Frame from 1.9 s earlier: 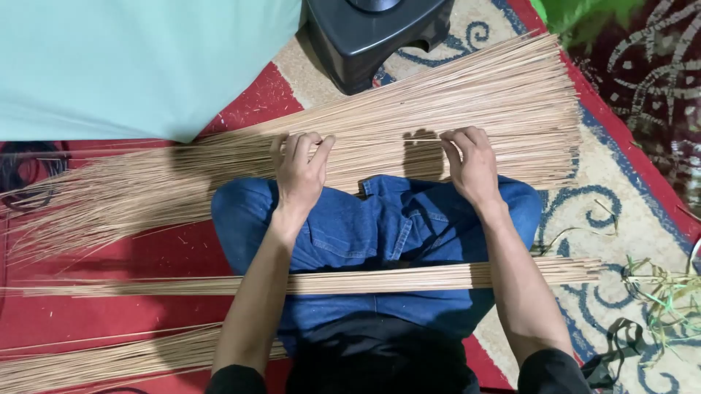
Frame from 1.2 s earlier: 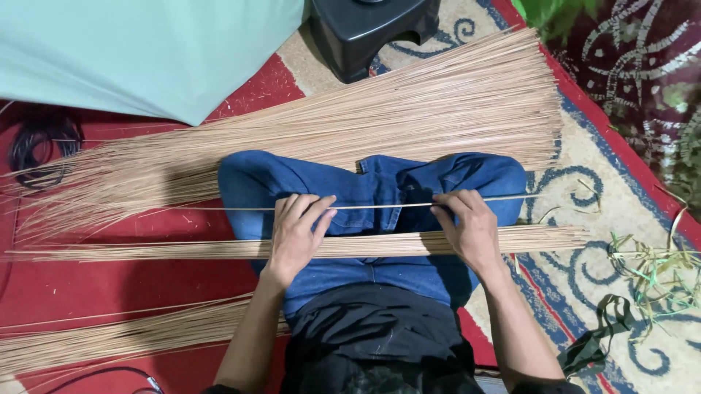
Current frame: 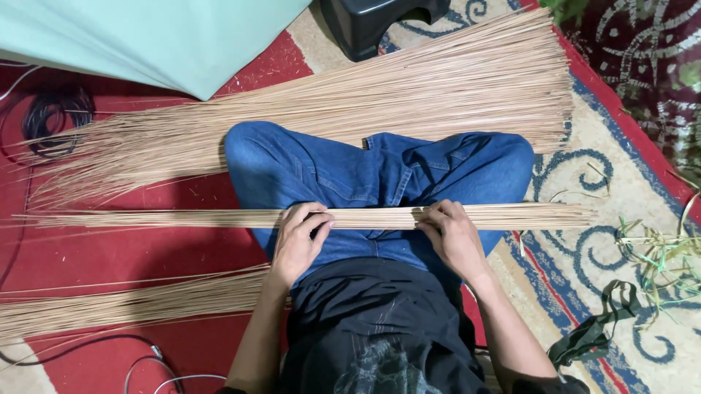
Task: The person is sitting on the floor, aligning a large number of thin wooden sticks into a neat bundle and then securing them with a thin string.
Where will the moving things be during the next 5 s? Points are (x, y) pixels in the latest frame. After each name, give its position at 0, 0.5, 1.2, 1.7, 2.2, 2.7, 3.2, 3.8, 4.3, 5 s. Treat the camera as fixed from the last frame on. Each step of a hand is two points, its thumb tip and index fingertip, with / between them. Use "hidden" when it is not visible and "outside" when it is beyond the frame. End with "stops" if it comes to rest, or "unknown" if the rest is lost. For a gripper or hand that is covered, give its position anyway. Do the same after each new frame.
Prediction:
thin wooden stick: hidden hidden hidden hidden hidden hidden (362, 92) (351, 146) (353, 166) (352, 209)
left hand: (333, 223)/(331, 220) (333, 221)/(330, 219) (342, 173)/(339, 169) (345, 123)/(342, 116) (341, 116)/(342, 107) (339, 105)/(340, 104) (338, 93)/(334, 92) (306, 152)/(307, 146) (255, 202)/(261, 191) (303, 225)/(308, 218)
right hand: (417, 226)/(419, 221) (416, 224)/(420, 220) (414, 172)/(416, 168) (419, 114)/(417, 107) (421, 104)/(421, 101) (421, 100)/(424, 97) (427, 95)/(428, 93) (449, 142)/(444, 143) (461, 183)/(457, 182) (426, 218)/(424, 217)

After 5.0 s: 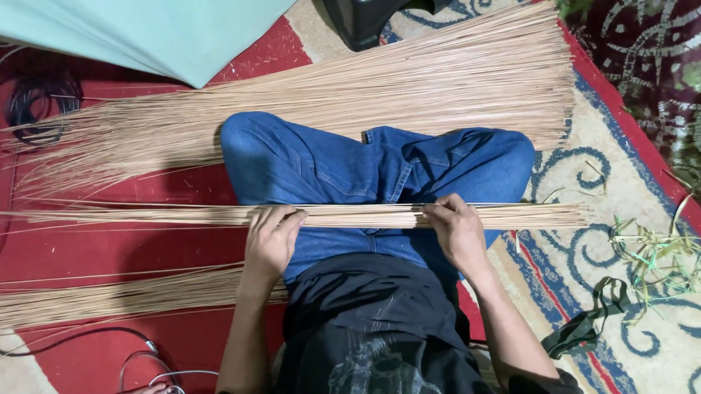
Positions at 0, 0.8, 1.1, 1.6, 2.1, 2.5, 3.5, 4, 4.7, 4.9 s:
thin wooden stick: hidden hidden hidden hidden hidden hidden (353, 152) (351, 195) hidden hidden
left hand: (301, 222)/(306, 215) (330, 201)/(320, 179) (342, 146)/(340, 129) (350, 110)/(351, 104) (350, 114)/(349, 106) (349, 109)/(349, 105) (347, 156)/(345, 150) (346, 197)/(344, 194) (337, 208)/(337, 207) (339, 210)/(339, 208)
right hand: (425, 216)/(423, 214) (419, 197)/(423, 194) (418, 157)/(420, 151) (423, 101)/(423, 95) (424, 99)/(424, 96) (423, 94)/(426, 93) (421, 149)/(416, 146) (411, 196)/(409, 192) (400, 211)/(399, 210) (399, 212)/(400, 211)

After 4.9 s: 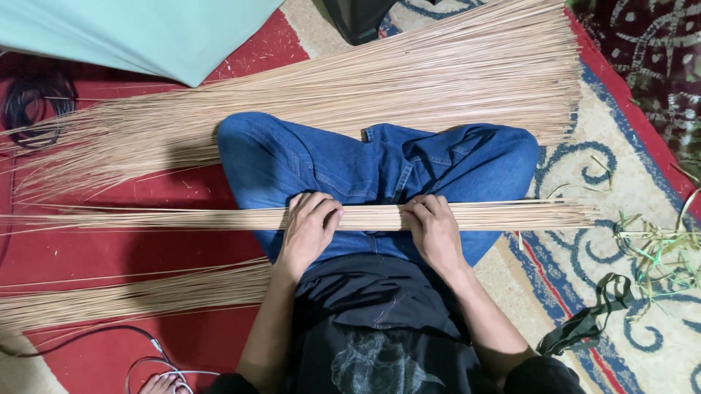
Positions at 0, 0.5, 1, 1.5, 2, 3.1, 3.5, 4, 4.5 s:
thin wooden stick: hidden hidden hidden hidden hidden (352, 115) (352, 165) (351, 201) hidden
left hand: (342, 212)/(341, 210) (347, 185)/(342, 183) (346, 114)/(344, 106) (346, 97)/(346, 89) (347, 96)/(346, 91) (337, 114)/(332, 112) (332, 168)/(330, 160) (333, 205)/(335, 202) (331, 210)/(332, 208)
right hand: (402, 214)/(404, 213) (409, 191)/(410, 183) (418, 122)/(422, 109) (426, 91)/(426, 83) (427, 87)/(427, 86) (440, 116)/(438, 114) (440, 168)/(435, 166) (433, 206)/(430, 206) (428, 209)/(426, 207)

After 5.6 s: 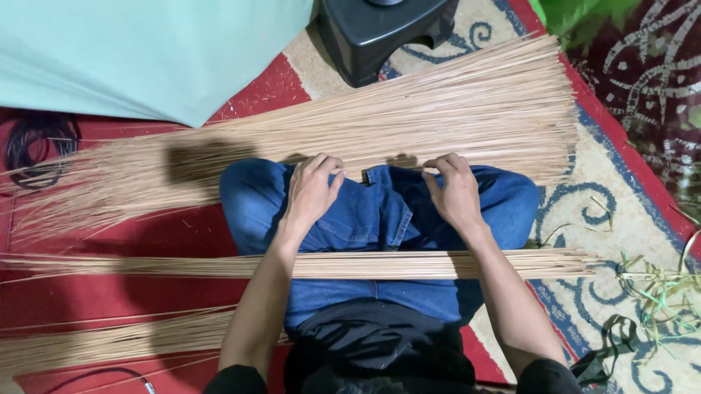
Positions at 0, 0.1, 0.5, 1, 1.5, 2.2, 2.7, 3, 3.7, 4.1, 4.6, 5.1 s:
thin wooden stick: hidden hidden hidden hidden hidden (352, 134) (342, 199) (336, 240) hidden hidden hidden hidden
left hand: (344, 172)/(342, 167) (345, 160)/(343, 154) (344, 145)/(343, 138) (342, 146)/(342, 139) (341, 140)/(339, 136) (341, 136)/(341, 136) (335, 203)/(329, 199) (329, 246)/(326, 241) (335, 271)/(331, 269) (334, 271)/(330, 269) (337, 232)/(338, 232) (345, 157)/(346, 161)
right hand: (427, 174)/(427, 167) (427, 159)/(426, 153) (421, 137)/(420, 126) (419, 133)/(420, 130) (422, 128)/(424, 126) (436, 139)/(436, 137) (440, 197)/(438, 195) (432, 244)/(432, 242) (429, 265)/(431, 263) (426, 266)/(428, 266) (422, 241)/(426, 236) (421, 180)/(425, 174)

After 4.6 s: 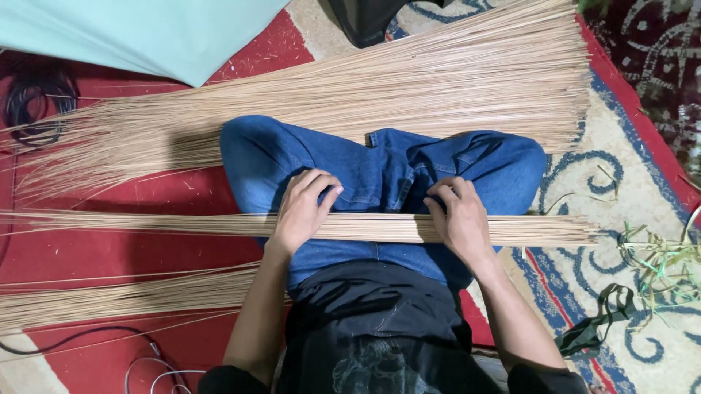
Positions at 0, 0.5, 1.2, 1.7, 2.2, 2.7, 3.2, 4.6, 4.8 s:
thin wooden stick: hidden hidden hidden hidden hidden (371, 98) (365, 170) hidden hidden
left hand: (340, 188)/(341, 188) (350, 114)/(350, 118) (346, 112)/(346, 106) (346, 117)/(346, 111) (352, 105)/(349, 106) (341, 99)/(342, 95) (341, 174)/(336, 169) (347, 216)/(345, 208) (354, 198)/(353, 191)
right hand: (426, 201)/(430, 196) (427, 140)/(431, 133) (425, 114)/(424, 103) (428, 111)/(430, 107) (434, 101)/(436, 101) (447, 98)/(443, 95) (438, 173)/(434, 172) (413, 211)/(414, 201) (421, 182)/(427, 161)

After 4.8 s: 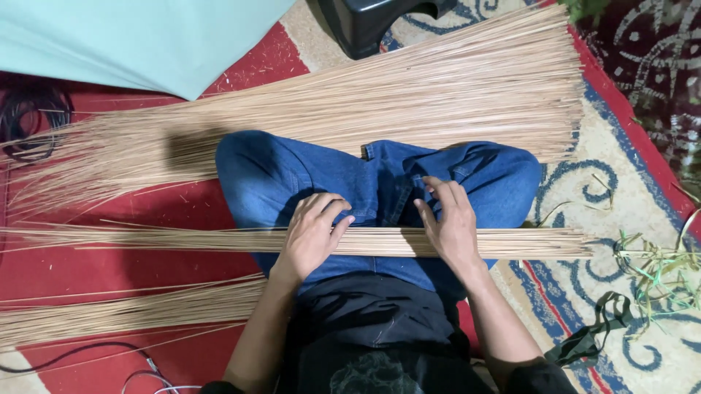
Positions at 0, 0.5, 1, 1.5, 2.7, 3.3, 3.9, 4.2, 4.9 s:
thin wooden stick: hidden hidden hidden hidden (357, 120) (344, 208) (345, 226) stops
left hand: (350, 218)/(350, 211) (361, 139)/(361, 133) (352, 136)/(353, 132) (352, 138)/(354, 134) (349, 121)/(348, 118) (323, 212)/(321, 210) (322, 244)/(315, 242) (318, 242)/(306, 240) (295, 242)/(304, 237)
right hand: (417, 201)/(423, 181) (426, 139)/(429, 124) (424, 130)/(425, 123) (424, 131)/(425, 129) (438, 121)/(440, 117) (431, 204)/(431, 205) (424, 243)/(426, 240) (435, 237)/(438, 235) (417, 245)/(418, 248)

